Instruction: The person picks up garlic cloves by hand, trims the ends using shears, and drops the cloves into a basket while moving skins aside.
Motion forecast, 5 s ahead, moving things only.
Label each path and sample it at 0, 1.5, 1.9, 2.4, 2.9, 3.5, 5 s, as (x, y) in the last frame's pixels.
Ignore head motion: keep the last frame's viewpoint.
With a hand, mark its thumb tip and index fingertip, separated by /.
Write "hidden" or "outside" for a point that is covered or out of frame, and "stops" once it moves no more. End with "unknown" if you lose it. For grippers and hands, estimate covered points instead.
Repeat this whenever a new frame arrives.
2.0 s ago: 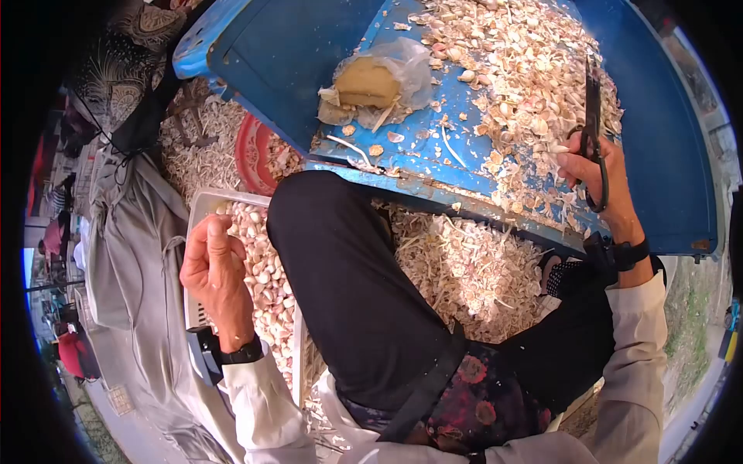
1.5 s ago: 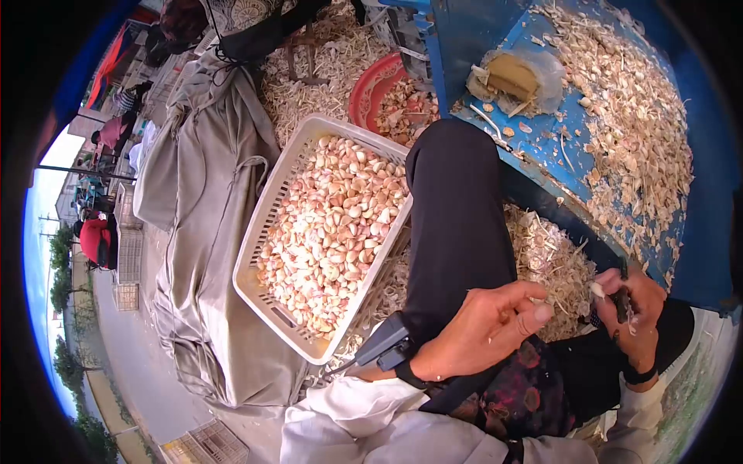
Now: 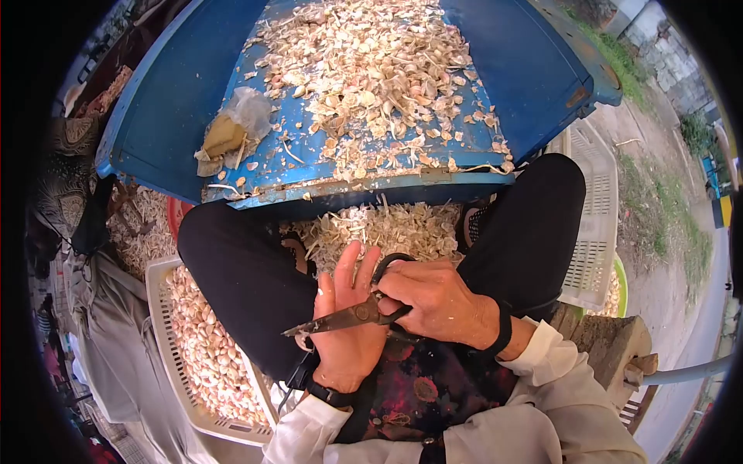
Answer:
dark metal shears: (365, 312) (410, 87) (395, 90) (355, 87) (361, 76) (342, 95) (364, 93)
handful of garlic cloves: hidden hidden (362, 133) (352, 154) (343, 139) (332, 120) (309, 134)
left hand: (314, 272)/(361, 242) (369, 158)/(363, 136) (344, 107)/(373, 114) (334, 128)/(361, 131) (323, 116)/(340, 123) (322, 110)/(343, 111) (298, 127)/(311, 121)
right hand: (386, 308)/(391, 292) (416, 92)/(425, 94) (385, 110)/(404, 103) (358, 109)/(367, 103) (362, 94)/(375, 87) (338, 119)/(353, 108) (371, 107)/(379, 100)

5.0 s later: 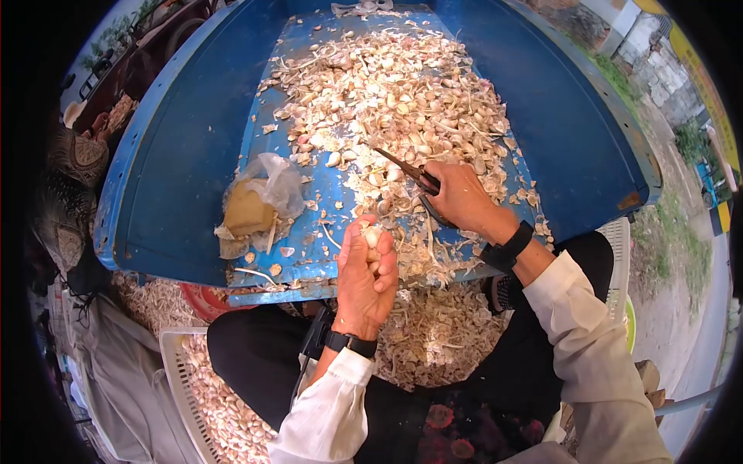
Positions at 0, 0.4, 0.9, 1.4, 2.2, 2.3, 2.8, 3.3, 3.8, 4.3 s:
dark metal shears: (418, 176) (441, 161) (660, 291) (604, 271) (422, 185) (432, 180) (418, 206) (453, 237) (396, 169) (421, 176)
handful of garlic cloves: (371, 239) (371, 256) (375, 241) (380, 225) (378, 261) (386, 257) (405, 255) (389, 259) (386, 256) (397, 258)
left hand: (358, 231)/(370, 221) (354, 224)/(371, 225) (399, 212)/(382, 209) (375, 199)/(386, 191) (373, 229)/(387, 221) (384, 221)/(398, 217) (401, 221)/(410, 214) (400, 241)/(405, 226) (371, 223)/(385, 225) (396, 221)/(410, 216)
right hand: (425, 195)/(434, 186) (432, 197)/(442, 191) (648, 282)/(650, 288) (583, 280)/(594, 273) (443, 186)/(444, 182) (446, 187)/(449, 182) (414, 234)/(433, 227) (457, 257)/(483, 235) (413, 171)/(417, 168) (410, 208)/(425, 200)

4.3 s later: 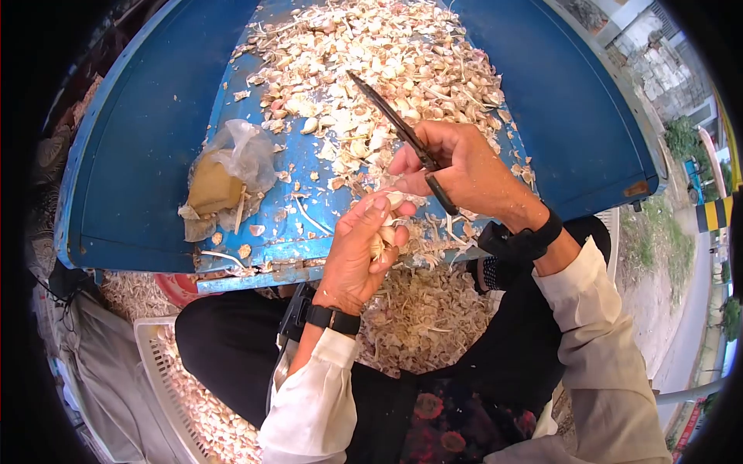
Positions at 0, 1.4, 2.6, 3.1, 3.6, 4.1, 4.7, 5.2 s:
dark metal shears: (413, 142) (414, 130) (430, 191) (460, 209) (429, 177) (398, 238) (554, 211) (530, 191)
handful of garlic cloves: (382, 238) (384, 238) (343, 216) (355, 229) (374, 233) (318, 301) hidden hidden
garlic clove: hidden hidden (364, 199) (375, 217) (391, 224) hidden hidden hidden
left hand: (381, 195)/(397, 189) (374, 198)/(387, 200) (371, 206)/(371, 193) (387, 231)/(384, 221) (404, 231)/(403, 213) (328, 291)/(349, 252) (189, 442)/(193, 428) (217, 391)/(195, 380)
right hand: (399, 179)/(417, 170) (426, 152)/(437, 138) (440, 215)/(465, 185) (450, 238)/(485, 214) (407, 219)/(416, 205) (388, 276)/(388, 253) (525, 214)/(526, 199) (505, 201)/(506, 194)

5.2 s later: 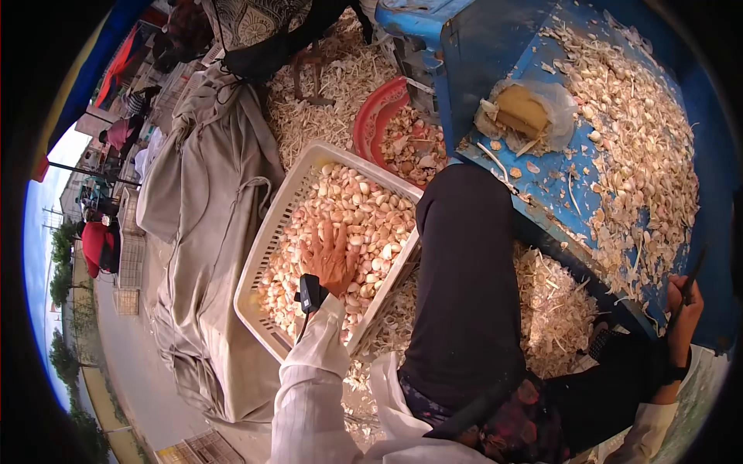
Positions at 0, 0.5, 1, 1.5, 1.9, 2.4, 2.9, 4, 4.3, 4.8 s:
dark metal shears: (686, 290) (695, 246) (664, 221) (655, 226) (650, 221) (669, 231) (659, 263) (627, 296) (665, 207) (657, 215)
handful of garlic cloves: hidden hidden hidden hidden hidden (644, 225) (645, 232) (620, 215) (627, 230) hidden
left hand: (354, 249)/(343, 225) (366, 206)/(362, 194) (639, 213)/(639, 233) (646, 226)/(644, 228) (641, 228)/(639, 226) (648, 230)/(644, 219) (647, 239)/(647, 226) (629, 192)/(633, 201) (631, 206)/(636, 219) (643, 225)/(643, 225)
right hand: (673, 284)/(673, 282) (684, 252)/(688, 260) (658, 236)/(665, 240) (659, 239)/(664, 235) (653, 238)/(660, 234) (657, 243)/(667, 255) (650, 278)/(660, 283) (630, 288)/(641, 280) (663, 221)/(671, 222) (654, 236)/(665, 229)

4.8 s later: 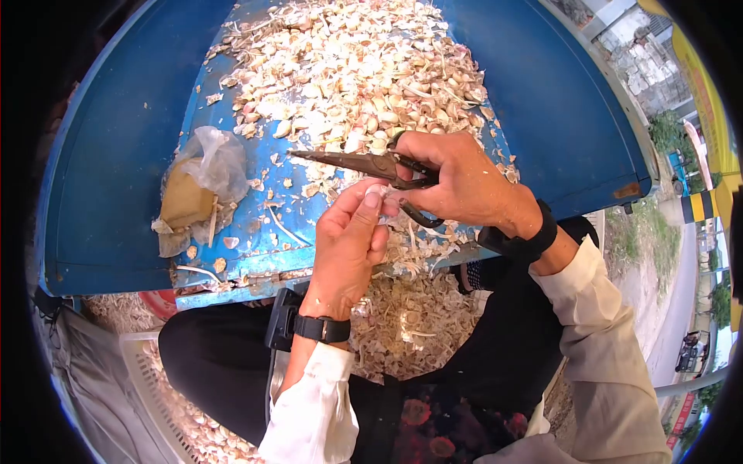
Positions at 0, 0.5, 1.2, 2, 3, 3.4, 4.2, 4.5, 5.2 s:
dark metal shears: (385, 167) (426, 211) (455, 116) (445, 204) (421, 153) (561, 178) (457, 125) (441, 139) (460, 170)
handful of garlic cloves: hidden hidden (378, 220) (359, 231) (378, 223) (384, 229) (397, 241) (390, 240) (376, 238)
garlic clove: (380, 193) (354, 192) hidden hidden hidden hidden hidden hidden hidden
garlic clove: hidden hidden hidden hidden hidden hidden hidden (425, 157) (380, 205)
left hand: (378, 194)/(385, 185) (345, 198)/(360, 181) (361, 192)/(381, 205) (390, 214)/(388, 195) (407, 216)/(410, 214) (419, 215)/(426, 205) (388, 203)/(392, 217) (391, 190)/(393, 185) (368, 199)/(389, 194)
right hand: (400, 195)/(413, 171) (420, 247)/(458, 220) (452, 134)/(470, 134) (450, 251)/(481, 206) (403, 199)/(426, 185) (506, 216)/(534, 206) (467, 147)/(480, 144) (429, 163)/(456, 159) (451, 197)/(469, 193)

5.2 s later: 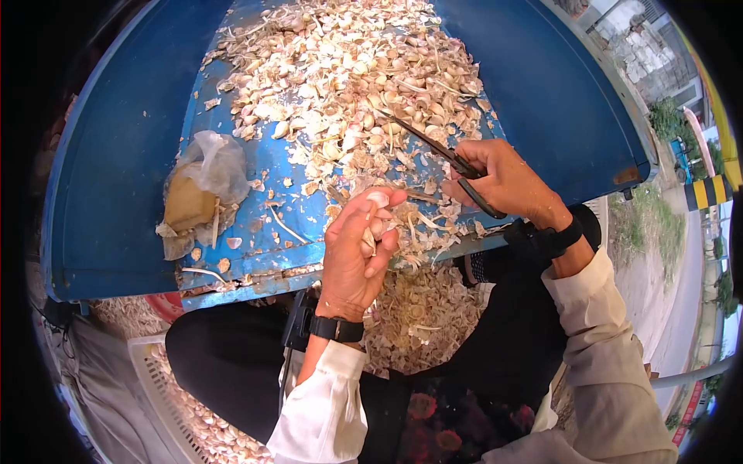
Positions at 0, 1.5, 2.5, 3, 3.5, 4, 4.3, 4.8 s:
dark metal shears: (456, 161) (319, 138) (400, 158) (315, 152) (301, 141) (410, 142) (474, 155) (477, 170)
handful of garlic cloves: (374, 232) (309, 238) (209, 277) hidden hidden hidden hidden hidden
garlic clove: hidden hidden hidden hidden hidden (334, 210) (348, 158) (301, 157)
left hand: (365, 194)/(386, 188) (282, 202)/(302, 192) (166, 253)/(189, 245) (207, 400)/(193, 390) (149, 377)/(142, 354) (332, 208)/(349, 198) (350, 157)/(346, 159) (295, 147)/(311, 153)
right hand: (448, 189)/(466, 184) (336, 154)/(340, 144) (391, 178)/(409, 174) (335, 161)/(345, 154) (315, 157)/(330, 149) (382, 174)/(406, 168) (472, 179)/(495, 174) (498, 180)/(502, 174)

